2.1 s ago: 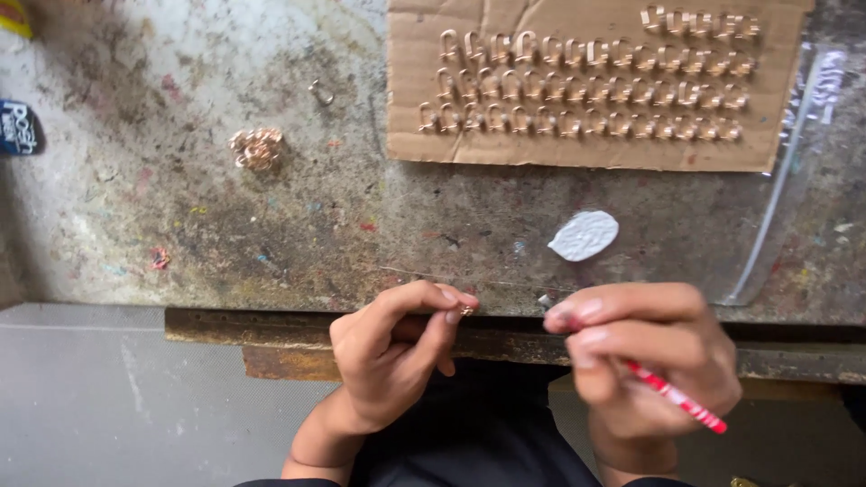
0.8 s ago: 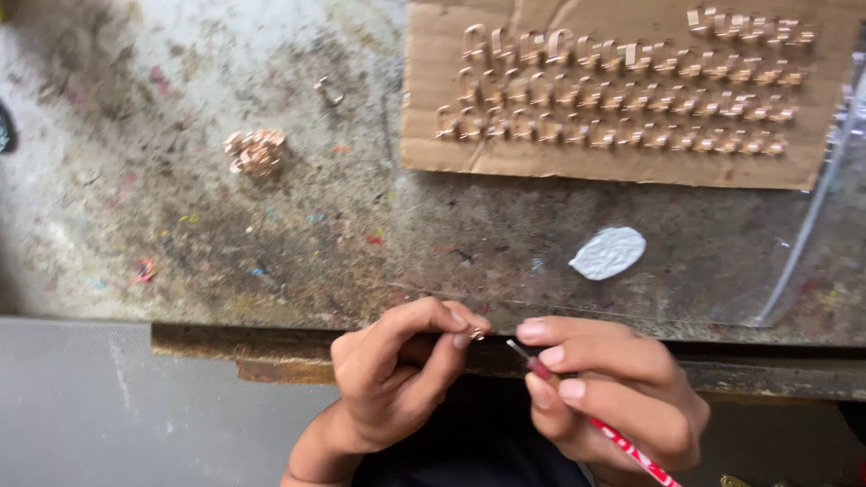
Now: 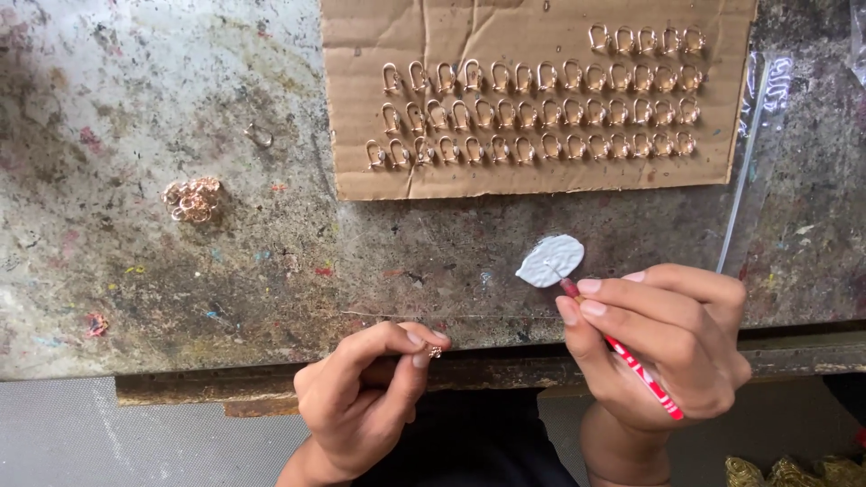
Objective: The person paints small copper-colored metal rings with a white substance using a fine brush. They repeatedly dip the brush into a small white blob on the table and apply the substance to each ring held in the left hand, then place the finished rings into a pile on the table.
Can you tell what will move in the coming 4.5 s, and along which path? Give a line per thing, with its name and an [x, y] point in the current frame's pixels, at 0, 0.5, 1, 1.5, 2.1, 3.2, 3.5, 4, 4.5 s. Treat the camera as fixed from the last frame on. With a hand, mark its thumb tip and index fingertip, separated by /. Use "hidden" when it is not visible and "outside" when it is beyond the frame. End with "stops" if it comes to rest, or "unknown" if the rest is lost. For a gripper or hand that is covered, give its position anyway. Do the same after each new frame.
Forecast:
fine brush with red and white handle: [620, 348] [627, 355] [529, 412] [514, 409] stops
right hand: [566, 291]/[588, 313] [576, 303]/[606, 323] [468, 377]/[493, 378] [459, 382]/[477, 378] stops

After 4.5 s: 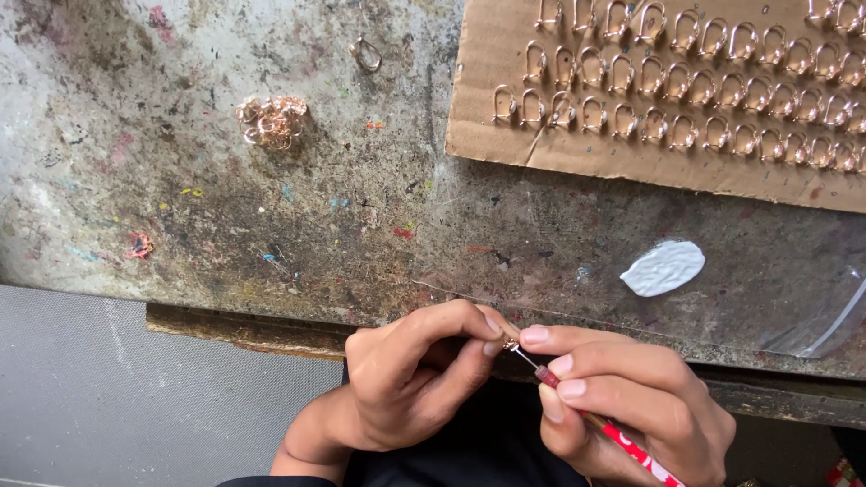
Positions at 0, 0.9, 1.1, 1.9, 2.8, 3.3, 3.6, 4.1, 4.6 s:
fine brush with red and white handle: [606, 426] [605, 427] [604, 428] [608, 428] [803, 384] [794, 378] [788, 426] [634, 428] [623, 427]
left hand: [491, 344]/[488, 326] [490, 340]/[487, 325] [490, 341]/[488, 326] [490, 342]/[488, 327] [503, 341]/[502, 347] [507, 332]/[501, 333] [508, 338]/[507, 329] [504, 341]/[504, 326] [500, 341]/[502, 332]
right hand: [544, 387]/[567, 385] [542, 388]/[565, 386] [543, 388]/[567, 386] [543, 388]/[569, 386] [752, 317]/[765, 340] [744, 316]/[757, 337] [732, 380]/[773, 376] [567, 376]/[587, 386] [558, 386]/[581, 387]

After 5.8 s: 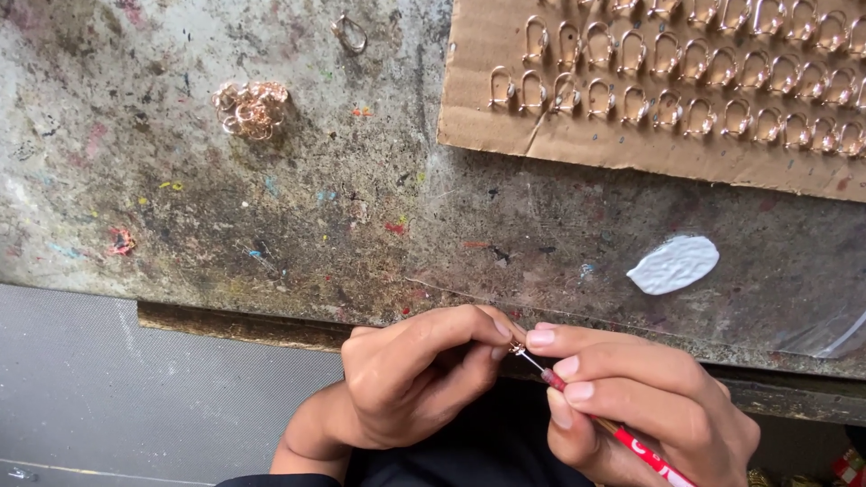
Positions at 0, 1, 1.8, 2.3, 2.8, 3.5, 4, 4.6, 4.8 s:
fine brush with red and white handle: [616, 429] [622, 447] [810, 400] [791, 444] [621, 437] [614, 432] stops
left hand: [496, 344]/[495, 329] [497, 346]/[500, 329] [510, 329]/[505, 332] [506, 335]/[506, 330] [503, 344]/[496, 326] [500, 350]/[497, 327] stops
right hand: [553, 390]/[578, 389] [573, 416]/[598, 412] [739, 320]/[739, 336] [710, 389]/[739, 385] [554, 386]/[575, 393] stops

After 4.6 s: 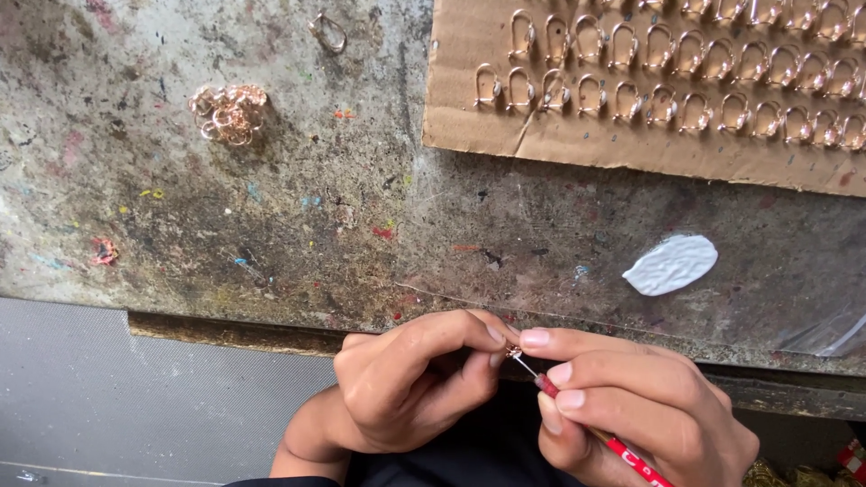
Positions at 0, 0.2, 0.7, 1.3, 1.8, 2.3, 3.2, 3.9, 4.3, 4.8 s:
fine brush with red and white handle: [606, 436] [606, 436] [606, 437] [606, 435] [604, 436] [604, 439] [603, 435] [589, 455] outside outside
small copper ring with white paint: [514, 352] [514, 351] [513, 353] [512, 353] [509, 352] [511, 351] [508, 353] [509, 354] [510, 357] [536, 407]
left hand: [493, 357]/[489, 334] [494, 362]/[490, 333] [490, 358]/[488, 333] [490, 354]/[488, 332] [487, 354]/[488, 332] [487, 353]/[486, 334] [482, 352]/[483, 332] [482, 356]/[483, 336] [478, 370]/[489, 359] [541, 467]/[542, 467]
right hand: [545, 389]/[568, 400] [545, 391]/[568, 401] [549, 398]/[574, 407] [548, 394]/[571, 405] [545, 395]/[569, 403] [542, 398]/[569, 406] [544, 401]/[569, 403] [544, 423]/[562, 425] [617, 484]/[652, 478] [735, 474]/[755, 482]

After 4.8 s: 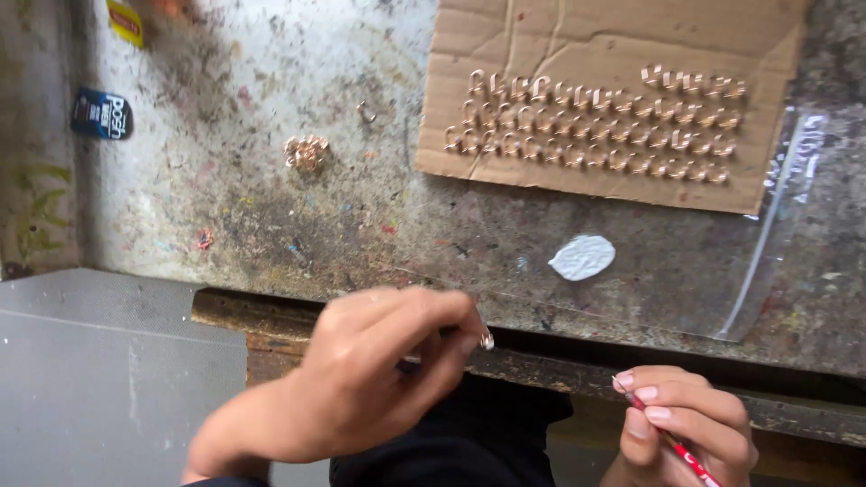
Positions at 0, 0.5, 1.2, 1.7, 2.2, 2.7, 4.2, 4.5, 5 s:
fine brush with red and white handle: [668, 437] [678, 439] [677, 434] [728, 432] outside outside hidden hidden hidden
small copper ring with white paint: [486, 341] [629, 63] [632, 73] stops
left hand: [473, 336]/[471, 328] [625, 22]/[616, 58] [628, 50]/[630, 61] [629, 27]/[636, 22] [312, 272]/[297, 277] [302, 261]/[306, 263] [275, 180]/[272, 161] [261, 173]/[264, 178] [287, 186]/[293, 166]
right hand: [639, 409]/[658, 420] [640, 405]/[655, 411] [644, 404]/[660, 407] outside/[724, 410] outside outside [751, 395]/[767, 390] [738, 402]/[758, 394] [685, 373]/[681, 378]

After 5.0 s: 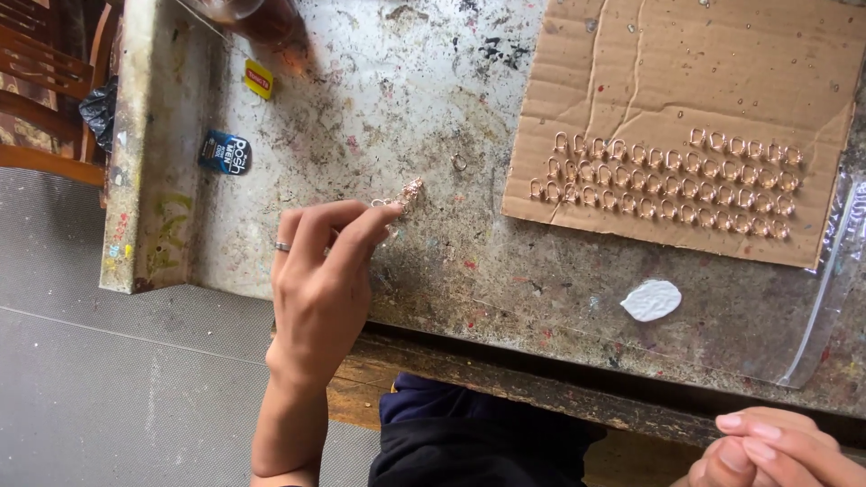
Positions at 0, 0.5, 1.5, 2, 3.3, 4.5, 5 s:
small copper ring: [391, 230] [420, 257] [518, 376] [515, 387] [512, 370] [454, 283] [454, 283]
left hand: [386, 224]/[396, 207] [417, 259]/[413, 239] [526, 372]/[509, 377] [526, 374]/[507, 384] [513, 356]/[503, 369] [374, 207]/[367, 210] [374, 211]/[376, 206]
right hand: [736, 413]/[731, 417] [698, 438]/[708, 439] [528, 376]/[531, 369] [525, 390]/[531, 381] [525, 379]/[524, 369] [501, 339]/[508, 336] [510, 361]/[516, 359]

